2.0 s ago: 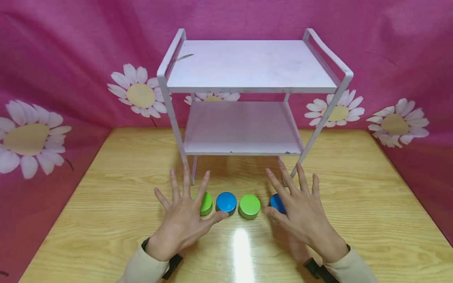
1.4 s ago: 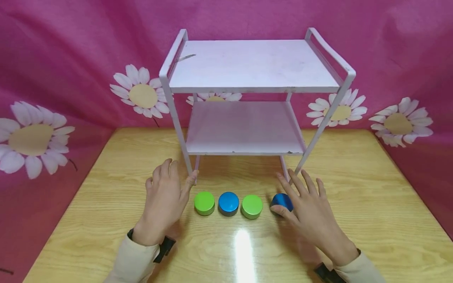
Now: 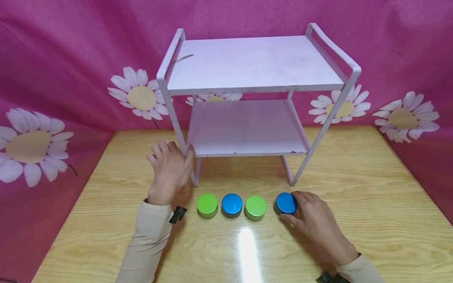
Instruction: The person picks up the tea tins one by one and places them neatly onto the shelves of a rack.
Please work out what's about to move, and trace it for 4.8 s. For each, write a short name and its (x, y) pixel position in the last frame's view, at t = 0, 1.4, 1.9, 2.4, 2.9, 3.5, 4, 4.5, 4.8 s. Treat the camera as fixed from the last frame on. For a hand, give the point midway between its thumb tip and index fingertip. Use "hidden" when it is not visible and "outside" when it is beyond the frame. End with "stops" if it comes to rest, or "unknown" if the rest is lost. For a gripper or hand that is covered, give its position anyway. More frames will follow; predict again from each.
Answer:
blue round tea tin: (285, 204) (284, 202) (281, 200) (276, 196) (267, 194) (252, 187) (245, 182) (238, 174) (234, 172)
right hand: (287, 202) (284, 199) (281, 198) (275, 194) (267, 191) (253, 186) (247, 181) (237, 171) (235, 168)

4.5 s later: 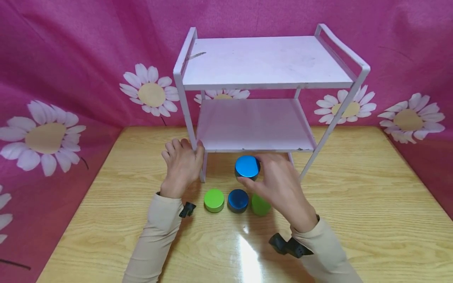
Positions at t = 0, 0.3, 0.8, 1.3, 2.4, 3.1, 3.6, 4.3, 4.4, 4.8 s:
blue round tea tin: (247, 168) (244, 166) (232, 153) (221, 145) (214, 135) stops
right hand: (245, 167) (243, 164) (234, 158) (225, 154) (216, 140) (216, 139) (220, 144) (237, 151) (238, 152) (246, 158)

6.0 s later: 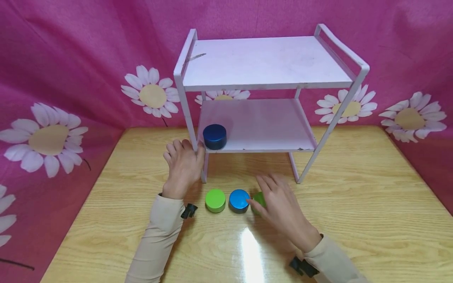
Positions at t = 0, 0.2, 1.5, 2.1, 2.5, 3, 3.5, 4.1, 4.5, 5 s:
green round tea tin: (261, 203) (261, 203) (263, 202) (262, 202) (263, 202) (264, 201) (265, 197) (265, 194) (264, 191) (261, 188)
right hand: (254, 186) (256, 190) (261, 199) (261, 201) (261, 200) (262, 199) (263, 194) (263, 192) (262, 189) (260, 186)

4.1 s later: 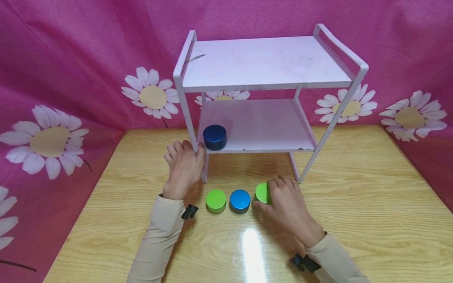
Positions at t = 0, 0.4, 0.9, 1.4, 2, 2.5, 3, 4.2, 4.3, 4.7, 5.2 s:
green round tea tin: (265, 194) (264, 191) (261, 188) (261, 183) (259, 176) (257, 172) (256, 168) (252, 155) (251, 155) (250, 150) (246, 143)
right hand: (263, 192) (263, 189) (260, 186) (260, 183) (258, 176) (255, 171) (252, 164) (252, 160) (252, 160) (250, 156) (246, 150)

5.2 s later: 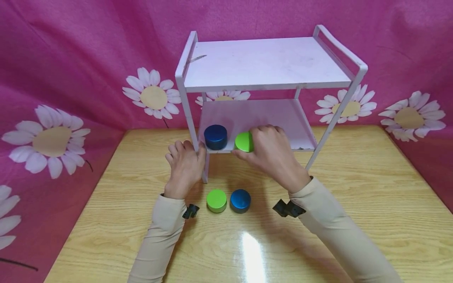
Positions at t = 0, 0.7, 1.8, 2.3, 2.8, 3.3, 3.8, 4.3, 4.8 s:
green round tea tin: (246, 143) (243, 136) stops
right hand: (246, 150) (243, 142) (242, 140) (242, 140) (242, 141) (245, 143) (254, 144) (265, 150) (271, 157)

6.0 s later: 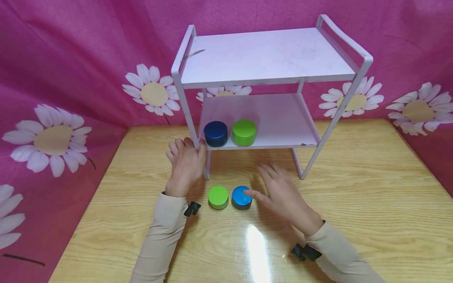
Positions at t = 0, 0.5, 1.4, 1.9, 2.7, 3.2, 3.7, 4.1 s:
blue round tea tin: (242, 197) (242, 197) (242, 198) (242, 198) (242, 197) (243, 195) (247, 190) (250, 189)
right hand: (253, 178) (246, 189) (242, 194) (242, 195) (243, 195) (244, 193) (247, 190) (250, 188)

